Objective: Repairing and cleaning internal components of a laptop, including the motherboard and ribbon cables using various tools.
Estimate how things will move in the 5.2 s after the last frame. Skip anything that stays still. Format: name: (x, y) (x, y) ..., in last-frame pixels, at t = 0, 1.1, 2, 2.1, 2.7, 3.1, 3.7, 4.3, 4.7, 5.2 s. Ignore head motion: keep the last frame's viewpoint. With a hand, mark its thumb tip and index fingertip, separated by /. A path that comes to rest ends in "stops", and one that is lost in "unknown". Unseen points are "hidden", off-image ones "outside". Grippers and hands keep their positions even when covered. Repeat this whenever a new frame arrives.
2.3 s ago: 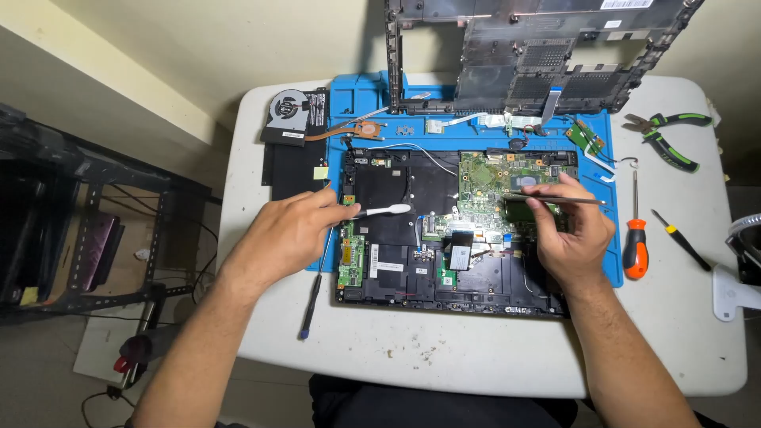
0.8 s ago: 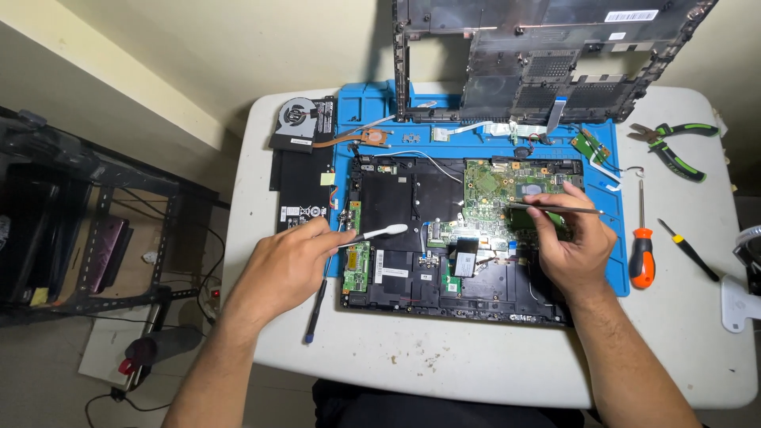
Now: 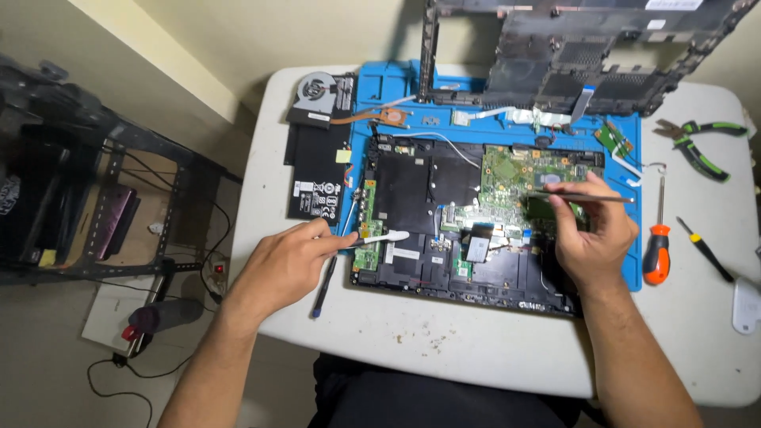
white and black toothbrush: (359, 243) (401, 279) (506, 278) (510, 288) (421, 290) (465, 289) (409, 289) (366, 293) (466, 299) (423, 325)
metal tweezers: (580, 197) (590, 195) (587, 192) (589, 191) (591, 193) (590, 193) (592, 193) (594, 194) (589, 193) (600, 192)
left hand: (318, 250)/(353, 237) (354, 280)/(394, 276) (459, 278)/(493, 279) (464, 286)/(500, 287) (357, 293)/(417, 285) (402, 293)/(458, 283) (349, 287)/(401, 283) (309, 299)/(358, 289) (401, 300)/(459, 294) (372, 325)/(420, 316)
right hand: (554, 194)/(566, 187) (562, 191)/(578, 184) (561, 189)/(576, 185) (562, 189)/(577, 185) (562, 191)/(578, 185) (561, 190)/(576, 184) (562, 191)/(580, 183) (566, 191)/(581, 182) (561, 190)/(577, 183) (568, 188)/(585, 182)

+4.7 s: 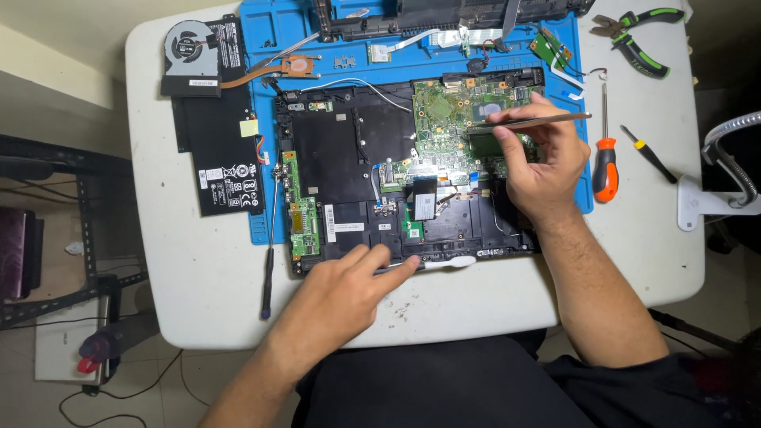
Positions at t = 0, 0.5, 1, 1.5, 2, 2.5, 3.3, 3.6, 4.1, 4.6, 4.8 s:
white and black toothbrush: (420, 265) (380, 304) (427, 297) (423, 293) (420, 295) (422, 293) (422, 295) (421, 295) (422, 296) (424, 308) (364, 277)
metal tweezers: (530, 122) (542, 119) (635, 81) (606, 71) (601, 35) (572, 28) (538, 20) (525, 23) (522, 25) (549, 38) (522, 100)
white ribbon cable with blue ends: (411, 39) (411, 39) (411, 39) (411, 39) (411, 39) (411, 39) (411, 39) (411, 39) (411, 39) (423, 50) (385, 130)
small green circuit board: (446, 38) (446, 38) (446, 38) (446, 38) (446, 38) (446, 38) (446, 38) (446, 38) (454, 41) (456, 58) (435, 139)
left hand: (352, 283)/(412, 262) (324, 318)/(375, 297) (389, 298)/(416, 288) (396, 298)/(413, 284) (393, 300)/(410, 284) (393, 302)/(410, 283) (390, 301)/(408, 286) (389, 300)/(408, 286) (388, 300)/(409, 287) (394, 301)/(412, 296) (345, 287)/(349, 275)
right hand: (501, 124)/(516, 114) (508, 120)/(524, 111) (595, 79)/(619, 69) (578, 74)/(592, 58) (570, 34)/(583, 24) (540, 42)/(555, 22) (509, 25)/(526, 16) (497, 27)/(514, 19) (495, 30)/(511, 22) (516, 44)/(538, 35) (495, 106)/(512, 95)

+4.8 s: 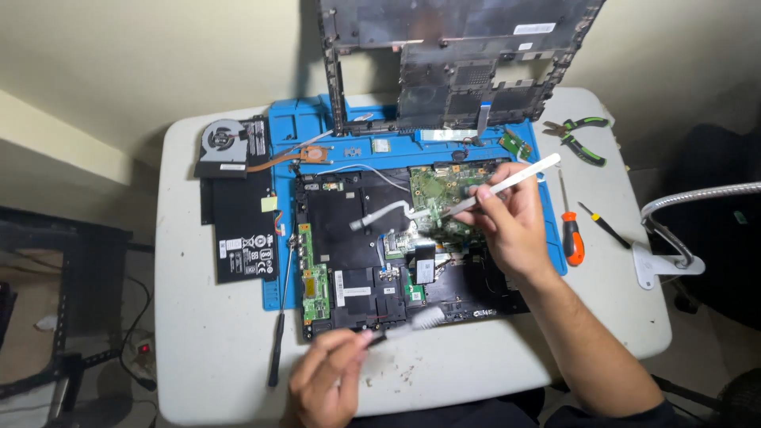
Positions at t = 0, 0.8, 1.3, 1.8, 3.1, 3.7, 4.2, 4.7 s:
white and black toothbrush: (378, 338) (358, 292) (349, 307) (365, 330) (374, 297) (387, 296) (406, 319) (396, 318)
metal tweezers: (502, 187) (492, 237) (504, 270) (484, 403) (473, 283) (472, 276) (488, 273) (486, 273)
white ribbon cable with blue ends: (390, 208) (383, 252) (389, 259) (377, 253) (355, 264) (417, 216) (405, 218) (415, 211)
small green circuit board: (434, 215) (419, 265) (427, 259) (432, 306) (413, 304) (433, 285) (447, 272) (445, 271)
left hand: (359, 349)/(365, 335) (345, 313)/(351, 294) (360, 339)/(346, 305) (346, 347)/(356, 323) (396, 310)/(391, 307) (368, 313)/(385, 290) (394, 334)/(390, 324) (383, 330)/(383, 321)
right hand: (481, 191)/(494, 182) (469, 244)/(485, 231) (479, 266)/(502, 268) (467, 362)/(458, 367) (436, 309)/(423, 279) (447, 274)/(447, 286) (457, 273)/(449, 279) (455, 268)/(450, 280)

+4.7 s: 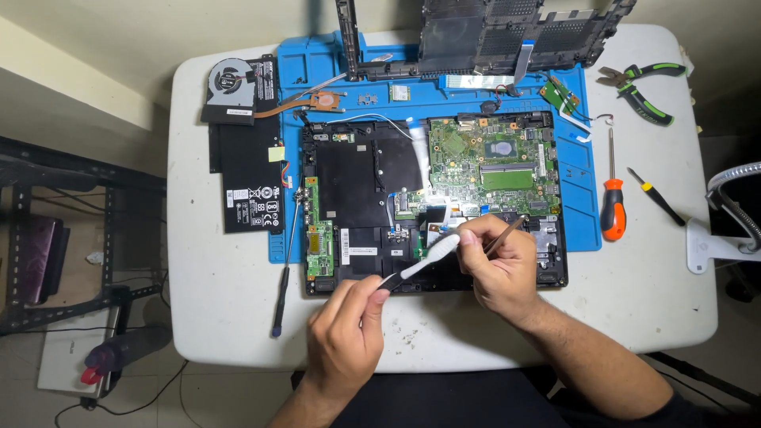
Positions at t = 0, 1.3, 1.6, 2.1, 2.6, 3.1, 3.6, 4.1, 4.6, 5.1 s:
white and black toothbrush: (394, 281) (350, 263) (365, 280) (331, 279) (356, 263) (324, 201) (311, 204) (364, 276) stops
metal tweezers: (498, 240) (437, 301) (437, 289) (458, 252) (458, 261) (460, 250) (469, 238) (473, 238) (480, 232) (481, 234)
white ribbon cable with blue ends: (423, 166) (359, 248) (388, 256) (360, 237) (381, 293) (335, 203) (342, 188) stops
small green circuit board: (451, 235) (404, 268) (405, 268) (412, 262) (406, 265) (406, 260) (412, 244) (424, 242) (429, 241) (431, 241)
left hand: (377, 292)/(380, 283) (395, 277)/(369, 282) (396, 278)/(379, 283) (392, 274)/(368, 293) (407, 268)/(389, 259) (354, 218)/(351, 218) (299, 229)/(303, 199) (332, 291)/(358, 271) (322, 289)/(357, 269) (320, 292)/(355, 271)
right hand: (463, 233)/(457, 246) (420, 275)/(411, 268) (428, 258)/(415, 270) (411, 276)/(412, 257) (409, 269)/(407, 259) (409, 257)/(403, 246) (423, 244)/(413, 236) (429, 240)/(420, 236) (437, 239)/(425, 238) (438, 240)/(426, 238)

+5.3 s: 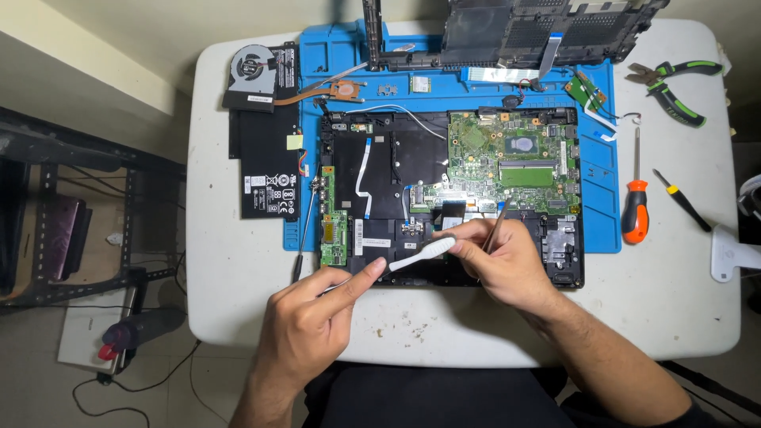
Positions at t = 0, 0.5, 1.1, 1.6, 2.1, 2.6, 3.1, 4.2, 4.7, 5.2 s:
white and black toothbrush: (385, 269) (384, 263) (380, 246) (368, 230) (396, 259) (383, 230) (400, 224) (379, 235) (400, 238) (413, 250)
metal tweezers: (492, 237) (492, 235) (506, 221) (496, 226) (497, 239) (503, 259) (486, 240) (504, 261) (489, 238) (495, 233)
small green circuit board: (448, 239) (447, 233) (453, 217) (442, 223) (455, 230) (418, 240) (423, 246) (431, 235) (428, 247) (453, 228)
left hand: (341, 282)/(379, 264) (339, 277)/(378, 258) (333, 266)/(374, 243) (351, 254)/(361, 225) (369, 268)/(390, 252) (406, 251)/(398, 230) (407, 234)/(413, 230) (390, 265)/(393, 246) (409, 251)/(413, 250) (407, 255)/(421, 258)
right hand: (446, 241)/(436, 238) (448, 238)/(438, 236) (463, 220)/(451, 213) (456, 223)/(439, 217) (457, 230)/(442, 225) (442, 244)/(439, 235) (431, 254)/(429, 237) (439, 246)/(444, 232) (437, 249)/(444, 220) (451, 231)/(452, 225)

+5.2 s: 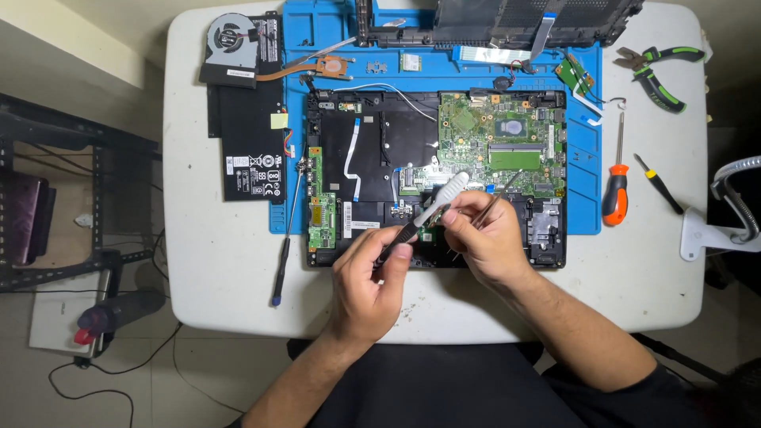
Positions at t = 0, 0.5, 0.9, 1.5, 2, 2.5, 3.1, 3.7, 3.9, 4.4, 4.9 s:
white and black toothbrush: (408, 232) (406, 249) (405, 247) (399, 244) (395, 231) (387, 228) (389, 233) (408, 283) stops
metal tweezers: (485, 214) (488, 213) (500, 211) (493, 208) (488, 196) (482, 191) (480, 201) (521, 165) (500, 170) (483, 173) (466, 198)
small green circuit board: (445, 209) (457, 206) (470, 198) (467, 188) (453, 182) (443, 186) (451, 185) (480, 140) (466, 140) (441, 165) (417, 205)
left hand: (402, 237)/(415, 240) (389, 258)/(395, 259) (388, 260)/(394, 258) (384, 259)/(385, 250) (378, 247)/(382, 239) (367, 244)/(378, 240) (369, 248)/(376, 239) (395, 283)/(391, 280) (403, 290)/(400, 272) (364, 186)/(356, 191) (370, 178)/(368, 177)
right hand: (442, 212)/(443, 206) (454, 211)/(454, 204) (470, 204)/(468, 199) (467, 194)/(466, 189) (448, 191)/(447, 186) (434, 196)/(435, 202) (442, 192)/(441, 187) (482, 147)/(483, 141) (466, 152)/(470, 142) (441, 172)/(441, 161) (424, 204)/(423, 196)

